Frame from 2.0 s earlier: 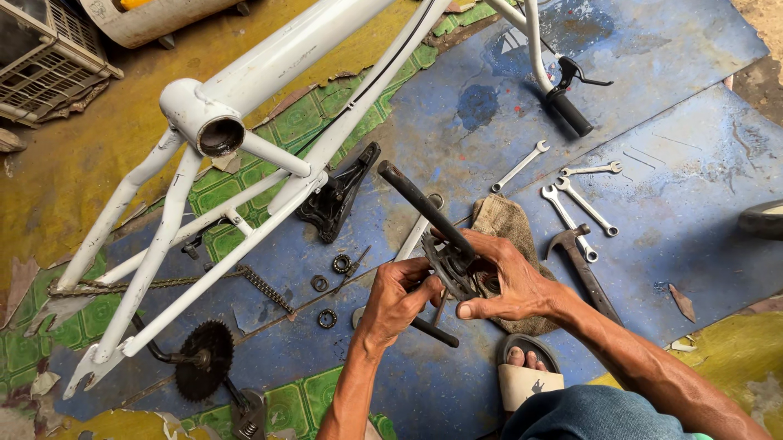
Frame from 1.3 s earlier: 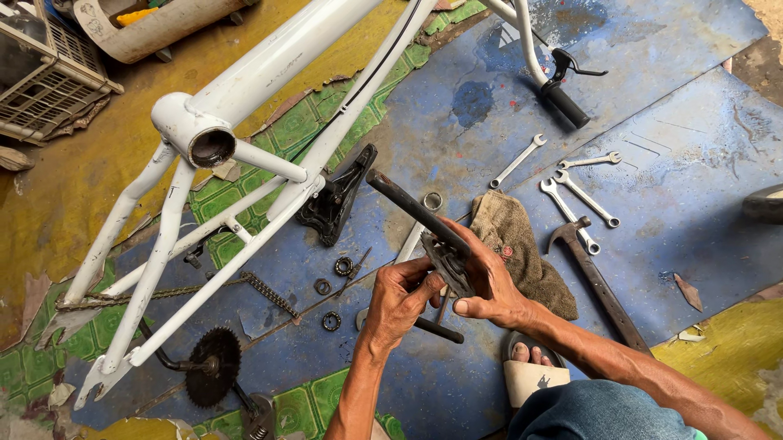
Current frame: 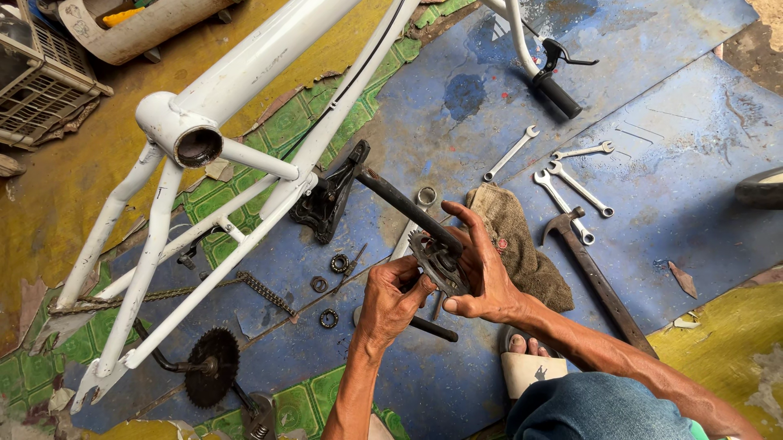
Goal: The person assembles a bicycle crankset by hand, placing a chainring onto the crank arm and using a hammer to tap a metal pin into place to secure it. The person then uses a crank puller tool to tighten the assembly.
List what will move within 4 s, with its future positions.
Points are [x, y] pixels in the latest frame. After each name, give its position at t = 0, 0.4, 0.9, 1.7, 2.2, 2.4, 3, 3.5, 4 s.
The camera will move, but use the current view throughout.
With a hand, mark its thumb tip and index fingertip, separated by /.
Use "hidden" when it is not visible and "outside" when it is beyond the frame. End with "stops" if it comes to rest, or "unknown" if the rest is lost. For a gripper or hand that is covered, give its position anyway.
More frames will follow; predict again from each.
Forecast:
black crank with chainring: [438, 263] [437, 259] [436, 261] [427, 258] [431, 261] [428, 262] [428, 291] [418, 317] [438, 274]
left hand: [441, 277]/[436, 278] [437, 275]/[439, 265] [439, 276]/[440, 265] [424, 266]/[433, 272] [430, 269]/[439, 272] [428, 271]/[437, 276] [418, 307]/[427, 289] [392, 320]/[404, 299] [431, 283]/[435, 281]
right hand: [446, 304]/[446, 206] [441, 301]/[440, 208] [443, 306]/[442, 207] [449, 276]/[447, 251] [449, 279]/[452, 255] [446, 278]/[449, 257] [457, 306]/[453, 289] [445, 328]/[443, 322] [467, 279]/[461, 262]

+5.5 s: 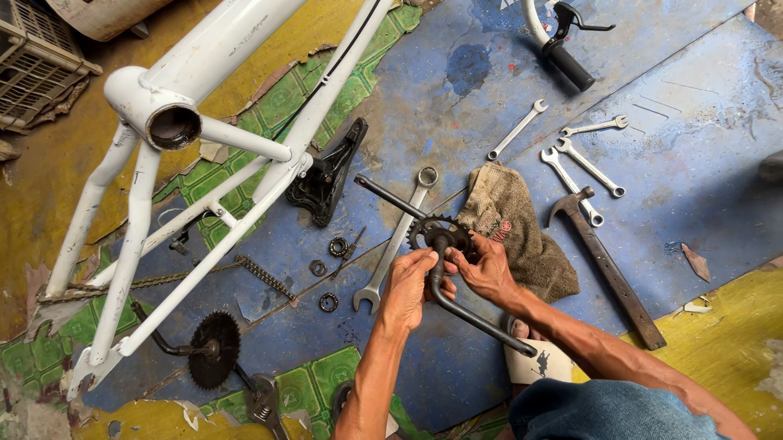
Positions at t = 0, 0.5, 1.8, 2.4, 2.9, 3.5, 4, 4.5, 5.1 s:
black crank with chainring: [439, 240] [455, 243] [465, 230] [461, 228] [457, 225] [460, 241] stops
claw hammer: [606, 264] [606, 264] [606, 264] [606, 264] [606, 264] [606, 264] [606, 264] [606, 264] [625, 255]
thin metal punch pin: [438, 290] [438, 290] [438, 290] [438, 290] [438, 290] [438, 290] hidden hidden [423, 203]
left hand: [433, 253]/[447, 255] [456, 247]/[463, 245] [467, 245]/[459, 212] [451, 246]/[425, 236] [434, 248]/[416, 241] [348, 289]/[356, 272] [421, 204]/[422, 195] [424, 260]/[420, 246] [427, 216]/[428, 201]
right hand: [449, 251]/[450, 243] [510, 282]/[505, 252] [561, 242]/[576, 213] [569, 240]/[600, 214] [481, 191]/[478, 196] [479, 204]/[478, 212] [471, 207]/[473, 209] [564, 229]/[578, 208] [604, 213]/[619, 218]

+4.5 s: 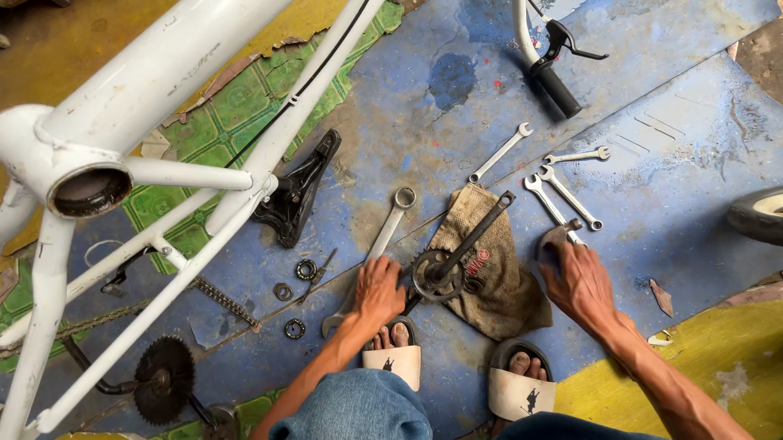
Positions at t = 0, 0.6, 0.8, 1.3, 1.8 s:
claw hammer: [580, 284] [600, 296] [608, 276] [539, 278] [524, 283]
thin metal punch pin: hidden [400, 233] [425, 231] [433, 252] [439, 257]
left hand: [398, 285]/[394, 270] [405, 253]/[407, 235] [436, 244]/[437, 239] [439, 264]/[441, 253] [439, 266]/[446, 256]
right hand: [542, 263]/[556, 243] [581, 250]/[594, 255] [593, 263]/[596, 255] [533, 291]/[528, 267] [526, 299]/[516, 263]

